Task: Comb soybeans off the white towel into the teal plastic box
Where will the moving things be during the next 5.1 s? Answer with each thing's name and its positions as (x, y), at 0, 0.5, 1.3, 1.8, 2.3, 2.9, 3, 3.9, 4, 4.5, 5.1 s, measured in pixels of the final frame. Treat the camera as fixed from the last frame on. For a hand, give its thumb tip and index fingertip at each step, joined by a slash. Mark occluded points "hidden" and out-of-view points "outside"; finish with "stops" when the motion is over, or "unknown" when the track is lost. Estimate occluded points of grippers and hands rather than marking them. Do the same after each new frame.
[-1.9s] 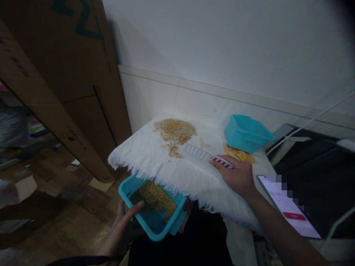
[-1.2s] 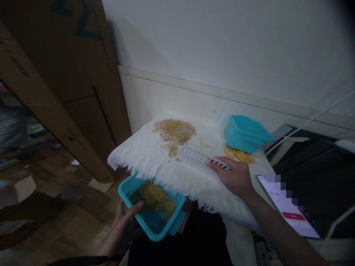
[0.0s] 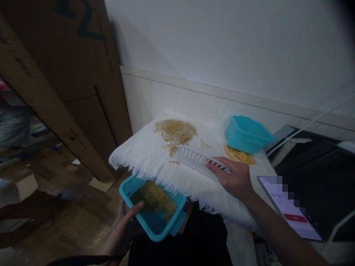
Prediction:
teal plastic box with soybeans: (154, 206) (153, 206) (149, 204) (151, 205) (152, 205) (153, 205) (153, 205) (152, 204) (152, 204) (150, 204) (148, 201)
white slotted plastic comb: (201, 163) (201, 166) (273, 165) (215, 166) (199, 164) (201, 169) (199, 169) (192, 159) (192, 159) (193, 163) (185, 173)
right hand: (207, 164)/(205, 163) (206, 166)/(204, 166) (286, 168)/(288, 168) (226, 166)/(228, 169) (205, 164)/(204, 168) (209, 168)/(208, 173) (208, 167)/(206, 172) (199, 158)/(199, 162) (198, 158)/(198, 162) (200, 165)/(200, 169) (193, 169)/(192, 173)

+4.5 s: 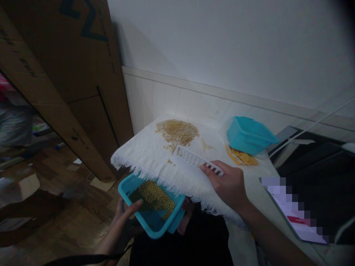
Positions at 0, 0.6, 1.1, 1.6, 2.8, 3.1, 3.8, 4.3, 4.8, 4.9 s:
teal plastic box with soybeans: (152, 204) (150, 202) (150, 201) (150, 202) (147, 199) (147, 199) (147, 199) (147, 199) (143, 196) (143, 195)
white slotted plastic comb: (196, 164) (187, 174) (199, 159) (197, 162) (204, 158) (200, 158) (189, 158) (184, 159) (182, 161) (182, 165)
left hand: (145, 198)/(133, 190) (143, 196)/(130, 190) (144, 196)/(131, 189) (143, 197)/(130, 190) (141, 195)/(130, 188) (141, 195)/(129, 188) (141, 195)/(129, 188) (140, 195)/(128, 188) (138, 192)/(128, 187) (137, 192)/(126, 187)
right hand: (203, 165)/(203, 170) (196, 170)/(194, 174) (205, 158)/(205, 161) (204, 162)/(205, 168) (210, 157)/(211, 162) (206, 158)/(208, 164) (196, 158)/(196, 163) (190, 158)/(192, 164) (188, 161)/(188, 165) (187, 164)/(186, 168)

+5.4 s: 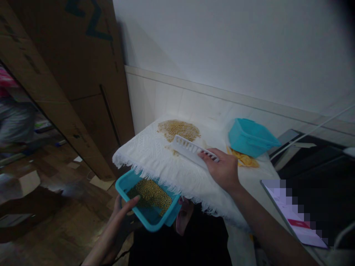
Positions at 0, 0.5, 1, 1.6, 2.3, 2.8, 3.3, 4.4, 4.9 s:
white slotted plastic comb: (194, 151) (193, 153) (191, 153) (193, 161) (195, 169) (188, 172) (186, 160) (189, 158) (196, 149)
right hand: (200, 154)/(199, 156) (200, 152)/(200, 154) (197, 153)/(197, 157) (200, 160)/(200, 163) (202, 167)/(201, 172) (195, 171)/(194, 176) (193, 161)/(192, 165) (195, 157)/(196, 161) (200, 147)/(202, 151)

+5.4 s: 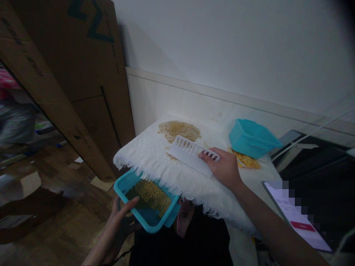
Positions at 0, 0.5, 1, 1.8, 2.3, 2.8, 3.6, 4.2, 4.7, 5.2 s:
white slotted plastic comb: (193, 154) (193, 158) (200, 166) (201, 173) (194, 170) (190, 180) (189, 166) (186, 168) (178, 176) (187, 169)
right hand: (200, 153)/(201, 157) (198, 158)/(199, 161) (207, 167)/(207, 170) (208, 172)/(209, 177) (201, 169)/(201, 175) (200, 176)/(199, 180) (195, 167)/(196, 172) (191, 168)/(191, 173) (184, 177)/(182, 181) (195, 169)/(196, 176)

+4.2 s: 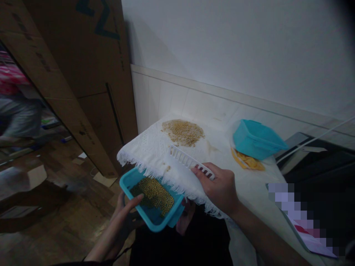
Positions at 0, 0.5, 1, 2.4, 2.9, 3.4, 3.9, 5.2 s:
teal plastic box with soybeans: (152, 197) (149, 195) (149, 195) (149, 196) (148, 196) (147, 194) stops
white slotted plastic comb: (190, 166) (182, 174) (191, 168) (191, 160) (188, 159) (185, 159) (183, 159) (200, 157)
left hand: (147, 193)/(135, 185) (143, 190)/(132, 184) (142, 189)/(132, 183) (142, 189)/(131, 184) (141, 189)/(131, 184) (141, 189)/(131, 183) (141, 189)/(130, 183) (141, 190)/(127, 183)
right hand: (195, 167)/(195, 172) (188, 175)/(186, 179) (199, 168)/(200, 175) (198, 159)/(199, 164) (193, 159)/(194, 163) (190, 159)/(190, 161) (188, 160)/(187, 163) (206, 151)/(207, 156)

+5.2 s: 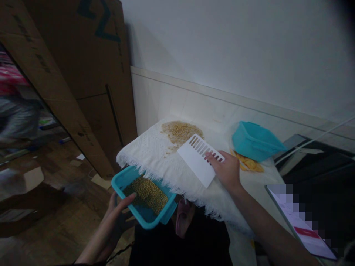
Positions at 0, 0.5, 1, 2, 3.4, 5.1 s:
white slotted plastic comb: (200, 159) (186, 150) (180, 150) (175, 152) (173, 163) (189, 147)
left hand: (141, 193)/(126, 185) (139, 191)/(128, 185) (138, 190)/(126, 184) (135, 189)/(124, 184) (133, 189)/(121, 183) (136, 191)/(124, 185)
right hand: (206, 153)/(207, 158) (191, 146)/(192, 152) (184, 147)/(187, 153) (178, 150)/(180, 156) (179, 162)/(177, 167) (193, 144)/(195, 148)

